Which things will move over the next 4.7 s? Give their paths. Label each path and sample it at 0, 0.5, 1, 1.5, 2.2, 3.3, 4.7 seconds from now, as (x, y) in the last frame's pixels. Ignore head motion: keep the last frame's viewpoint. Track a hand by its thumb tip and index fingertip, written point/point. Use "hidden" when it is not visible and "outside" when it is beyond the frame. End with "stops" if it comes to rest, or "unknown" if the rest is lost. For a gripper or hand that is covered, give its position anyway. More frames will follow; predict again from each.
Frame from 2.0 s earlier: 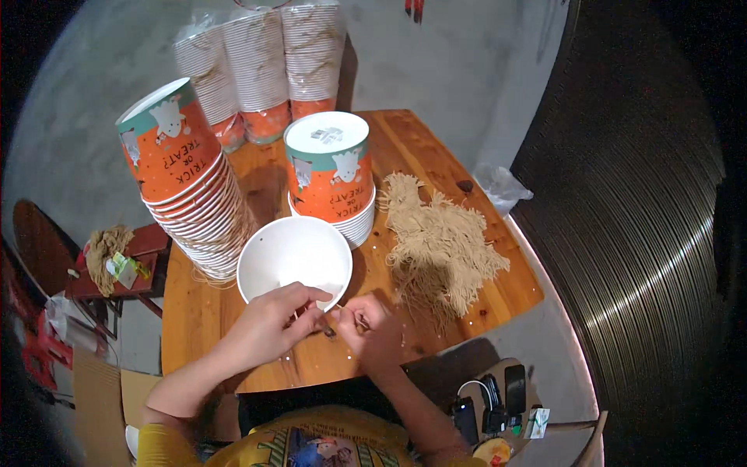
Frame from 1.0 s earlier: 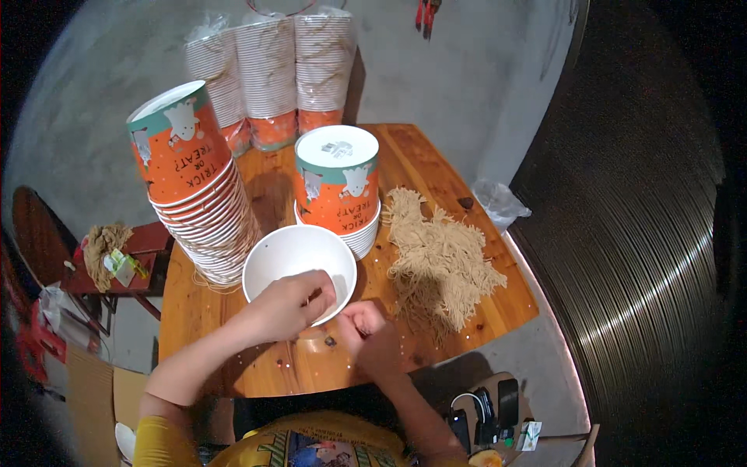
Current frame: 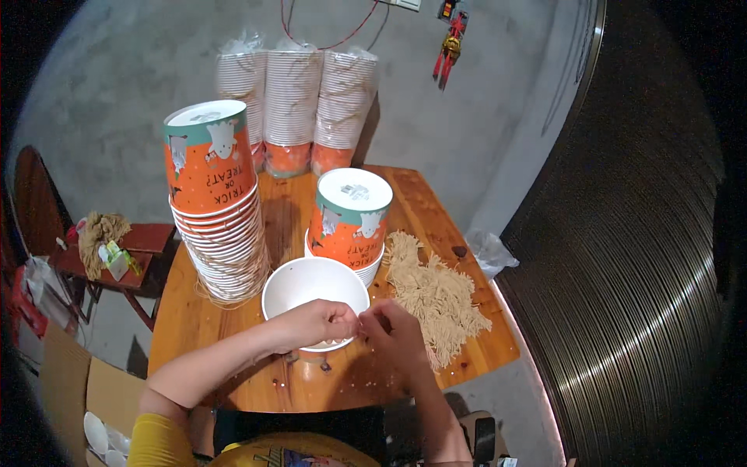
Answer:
piece of tan twine: (357, 318) (358, 326) (343, 337) (345, 331) (351, 334) (354, 328) (352, 328)
left hand: (355, 331)/(352, 337) (356, 333)/(358, 332) (349, 335)/(355, 325) (344, 339)/(354, 329) (340, 342)/(356, 329) (346, 330)/(372, 301) (348, 334)/(348, 327)
right hand: (365, 318)/(368, 317) (359, 334)/(364, 339) (351, 347)/(352, 340) (354, 347)/(356, 338) (362, 342)/(356, 335) (359, 334)/(364, 331) (356, 332)/(362, 329)

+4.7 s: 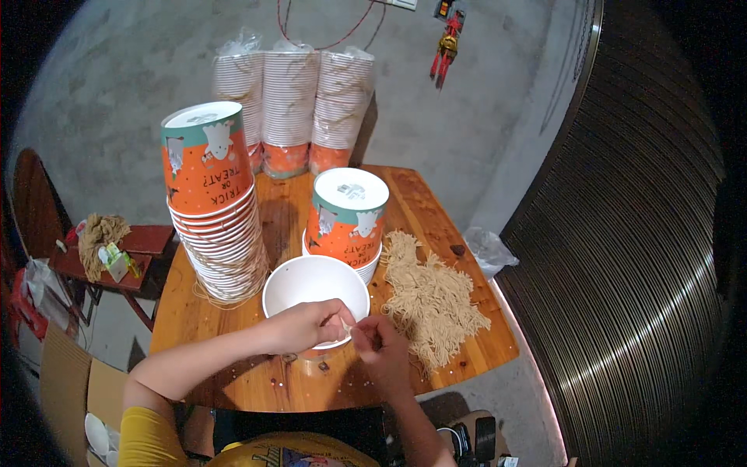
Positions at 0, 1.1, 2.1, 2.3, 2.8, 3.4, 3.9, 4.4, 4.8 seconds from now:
left hand: (345, 334)/(345, 326) (345, 330)/(341, 324) (350, 330)/(346, 309) (349, 332)/(346, 312) (348, 329)/(346, 312) (348, 331)/(347, 314) (348, 333)/(350, 327) (350, 329)/(346, 329) (347, 325)/(341, 324)

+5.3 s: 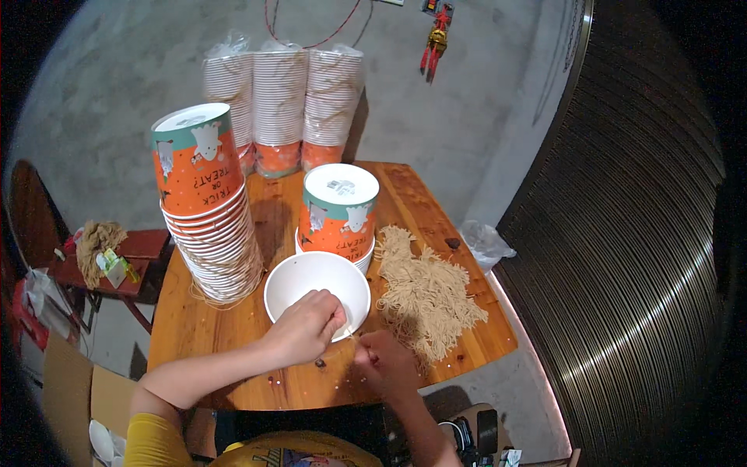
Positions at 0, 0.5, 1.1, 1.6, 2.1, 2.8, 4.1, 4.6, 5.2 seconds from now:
orange Halloween paper bucket: (316, 298) (322, 300) (319, 304) (316, 303) (324, 303) (302, 308) (277, 299) (278, 300) (291, 305)
piece of tan twine: (351, 335) (348, 331) (322, 323) (311, 316) (327, 303) (330, 315) (304, 294) (306, 298) (311, 302)
left hand: (341, 320)/(334, 318) (334, 354)/(324, 341) (313, 336)/(308, 338) (312, 358)/(307, 348) (269, 329)/(276, 319) (327, 354)/(328, 332) (292, 345)/(302, 318) (294, 348)/(307, 318) (315, 337)/(317, 332)
right hand: (357, 347)/(364, 340) (363, 321)/(368, 315) (322, 309)/(329, 310) (316, 303)/(327, 302) (378, 289)/(366, 289) (437, 296)/(420, 308) (325, 349)/(329, 345) (322, 349)/(328, 346) (328, 345)/(332, 342)

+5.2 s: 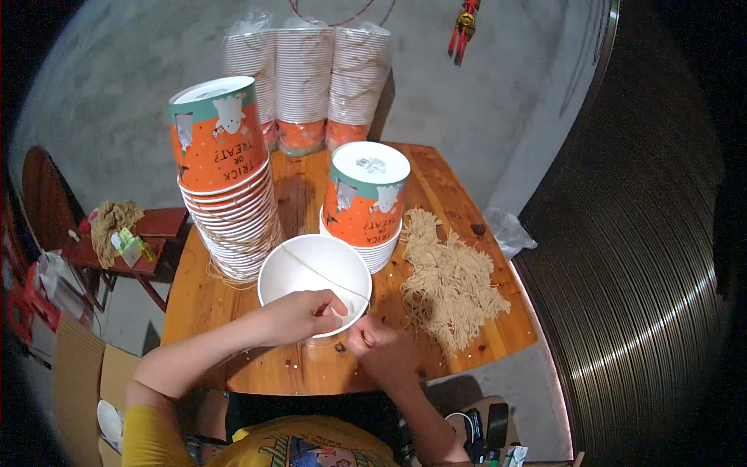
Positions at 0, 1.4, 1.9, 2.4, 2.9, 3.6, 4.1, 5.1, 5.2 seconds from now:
piece of tan twine: (335, 284) (319, 270) (341, 273) (327, 270) (320, 271) stops
left hand: (338, 321)/(340, 315) (360, 305)/(363, 306) (365, 314)/(364, 322) (362, 315)/(363, 321) (359, 316)/(362, 310) (354, 320)/(351, 312) stops
right hand: (351, 329)/(355, 326) (367, 316)/(370, 309) (373, 296)/(376, 292) (371, 325)/(377, 317) (366, 324)/(370, 315) (359, 319)/(369, 315) (357, 319)/(370, 316) (362, 319)/(371, 315) (365, 317)/(372, 313)

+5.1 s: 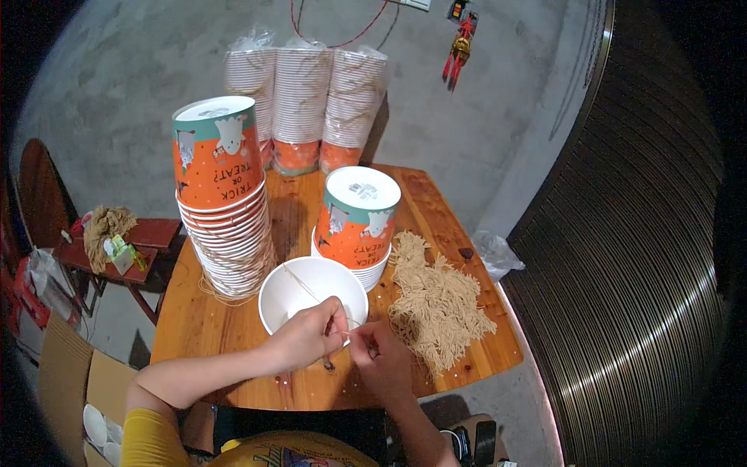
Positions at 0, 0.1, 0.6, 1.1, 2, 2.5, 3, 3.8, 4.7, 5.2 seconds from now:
orange Halloween paper bucket: (313, 304) (312, 304) (311, 303) (312, 305) (310, 304) (316, 303) (314, 306) (266, 336) (222, 145) (217, 155)
piece of tan twine: (312, 293) (311, 294) (305, 289) (307, 290) (309, 293) (313, 293) (331, 297) hidden (219, 209) hidden
left hand: (342, 333)/(337, 328) (345, 335)/(337, 328) (345, 335)/(342, 320) (348, 335)/(347, 311) (345, 330)/(344, 328) (343, 328)/(338, 325) (343, 341)/(330, 337) (273, 275)/(271, 274) (215, 134)/(208, 86) (331, 278)/(299, 238)
right hand: (351, 338)/(360, 335) (354, 337)/(361, 333) (356, 333)/(361, 324) (358, 339)/(363, 330) (362, 341)/(366, 332) (356, 347)/(363, 340) (357, 328)/(355, 322) (334, 293)/(333, 298) (348, 216)/(354, 199) (372, 206)/(373, 200)

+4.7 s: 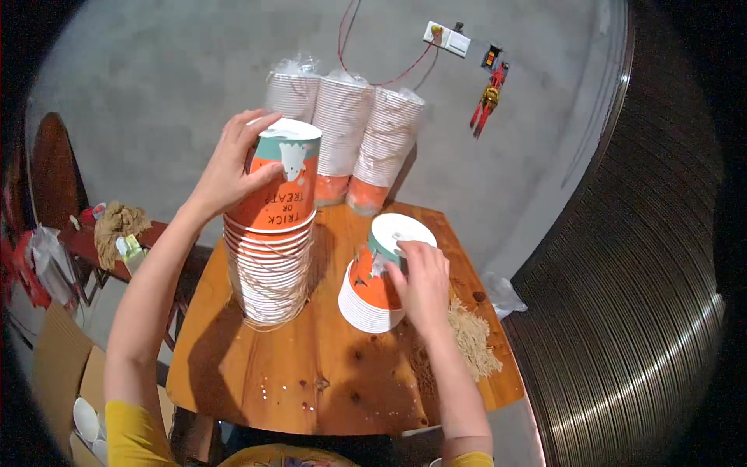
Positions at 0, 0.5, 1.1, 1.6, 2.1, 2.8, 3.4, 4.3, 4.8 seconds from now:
orange Halloween paper bucket: (389, 262) (388, 259) (431, 218) (399, 331) (349, 332) stops
piece of tan twine: hidden hidden hidden hidden (418, 361) (368, 404) (351, 403) (370, 375) (369, 373)
left hand: (274, 165)/(272, 114) (364, 314)/(336, 273) (377, 274)/(367, 246) (378, 347)/(382, 337) (355, 374)/(356, 367) (356, 412)/(352, 411) (348, 409)/(337, 403) (364, 383)/(371, 366) (364, 380)/(375, 361)
right hand: (393, 262)/(400, 247) (413, 253)/(415, 248) (487, 243)/(489, 235) (444, 366)/(442, 359) (424, 366)/(424, 362) (380, 404)/(384, 397) (361, 407)/(362, 400) (368, 385)/(375, 388) (366, 379)/(375, 379)

